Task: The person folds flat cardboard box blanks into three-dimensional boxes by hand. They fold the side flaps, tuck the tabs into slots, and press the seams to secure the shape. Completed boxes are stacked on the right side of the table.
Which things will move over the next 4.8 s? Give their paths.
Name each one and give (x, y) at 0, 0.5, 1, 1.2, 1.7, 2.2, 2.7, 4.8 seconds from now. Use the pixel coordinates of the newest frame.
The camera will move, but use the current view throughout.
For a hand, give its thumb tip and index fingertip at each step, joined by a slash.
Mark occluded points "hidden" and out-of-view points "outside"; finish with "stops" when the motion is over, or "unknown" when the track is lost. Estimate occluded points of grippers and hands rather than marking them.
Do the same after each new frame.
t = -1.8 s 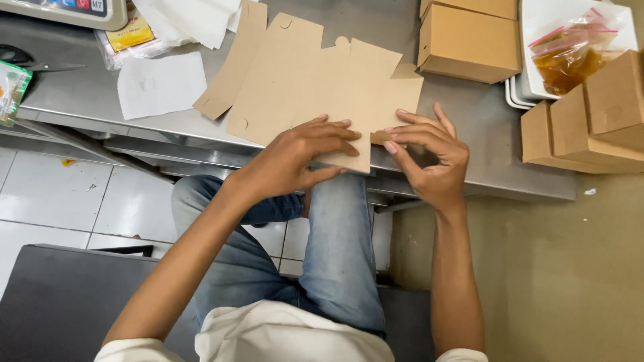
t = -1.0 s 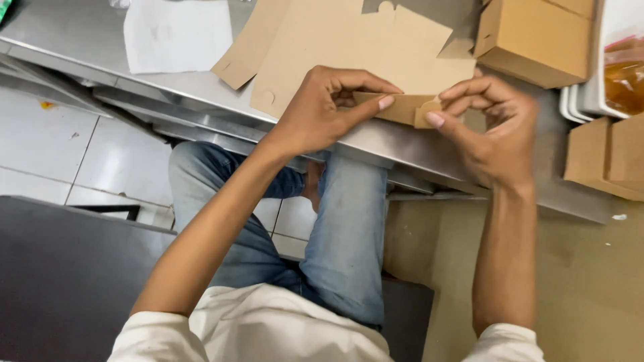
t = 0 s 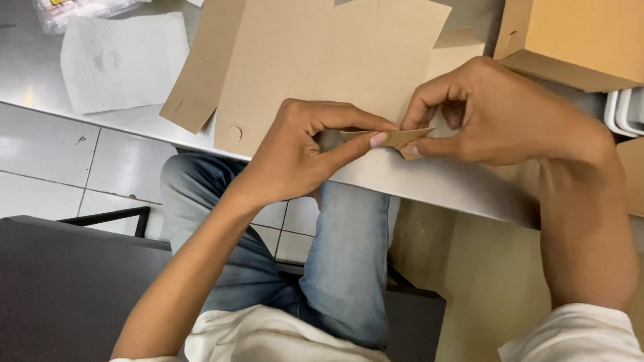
brown cardboard box blank: (327, 62) (330, 66) (331, 62) (331, 61) (330, 58) (326, 58) (328, 59) (408, 74)
left hand: (384, 138)/(399, 129) (386, 142)/(401, 135) (385, 145)/(399, 142) (385, 141)/(399, 136) (379, 130)/(393, 121) (379, 129)/(395, 117) (375, 124)/(389, 115) (312, 102)/(306, 109)
right hand: (401, 152)/(404, 152) (395, 153)/(399, 153) (398, 155)/(399, 155) (397, 152)/(394, 151) (409, 150)/(406, 144) (406, 145)/(402, 147) (411, 143)/(408, 131) outside

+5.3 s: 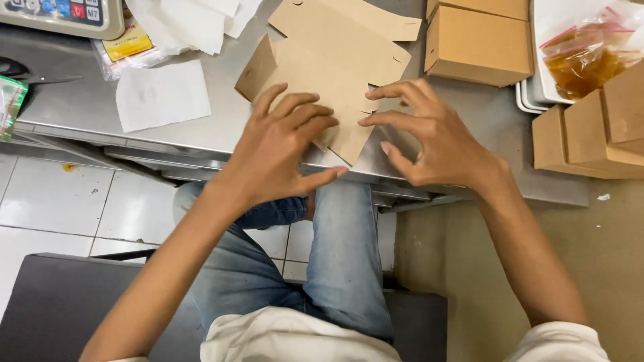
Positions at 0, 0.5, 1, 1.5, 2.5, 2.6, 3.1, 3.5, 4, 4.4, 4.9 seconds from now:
brown cardboard box blank: (327, 72) (294, 66) (284, 54) (293, 29) (294, 38) (295, 39) (296, 39) (295, 41) (294, 42) (292, 36) (278, 0)
left hand: (343, 161)/(334, 123) (276, 121)/(268, 119) (274, 118)/(265, 121) (277, 106)/(269, 91) (281, 104)/(274, 100) (280, 102)/(273, 98) (283, 101)/(274, 95) (289, 110)/(275, 89) (284, 109)/(274, 91) (280, 102)/(273, 92) (264, 80)/(255, 67)
right hand: (386, 144)/(362, 125) (330, 114)/(326, 109) (291, 78)/(292, 70) (277, 72)/(281, 64) (286, 73)/(290, 73) (286, 74)/(292, 73) (286, 72)/(289, 72) (286, 70)/(289, 68) (286, 71)/(289, 70) (297, 54)/(291, 40) (337, 30)/(335, 15)

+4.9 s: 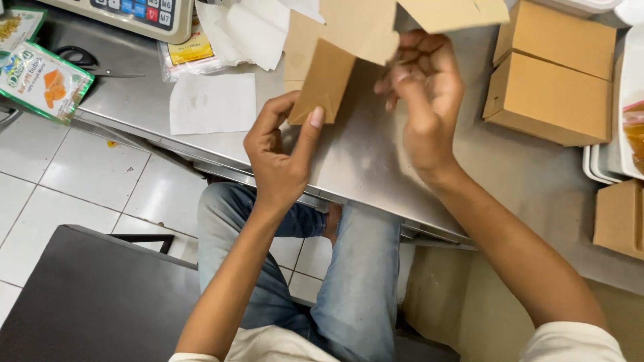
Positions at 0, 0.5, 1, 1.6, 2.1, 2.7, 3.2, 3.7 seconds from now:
brown cardboard box blank: (347, 35) (354, 56) (301, 64) (297, 65) (300, 65) (306, 68) (304, 70) (303, 73)
left hand: (317, 112)/(309, 97) (353, 129)/(358, 93) (340, 100)/(345, 85) (341, 109)/(342, 88) (340, 105)/(333, 81) (338, 102)/(321, 81) (339, 105)/(323, 93) (344, 110)/(331, 84)
right hand: (402, 72)/(402, 56) (362, 85)/(370, 53) (353, 81)/(365, 96) (342, 90)/(364, 96) (364, 72)/(377, 80) (355, 78)/(367, 79) (372, 70)/(383, 52) (369, 100)/(364, 18)

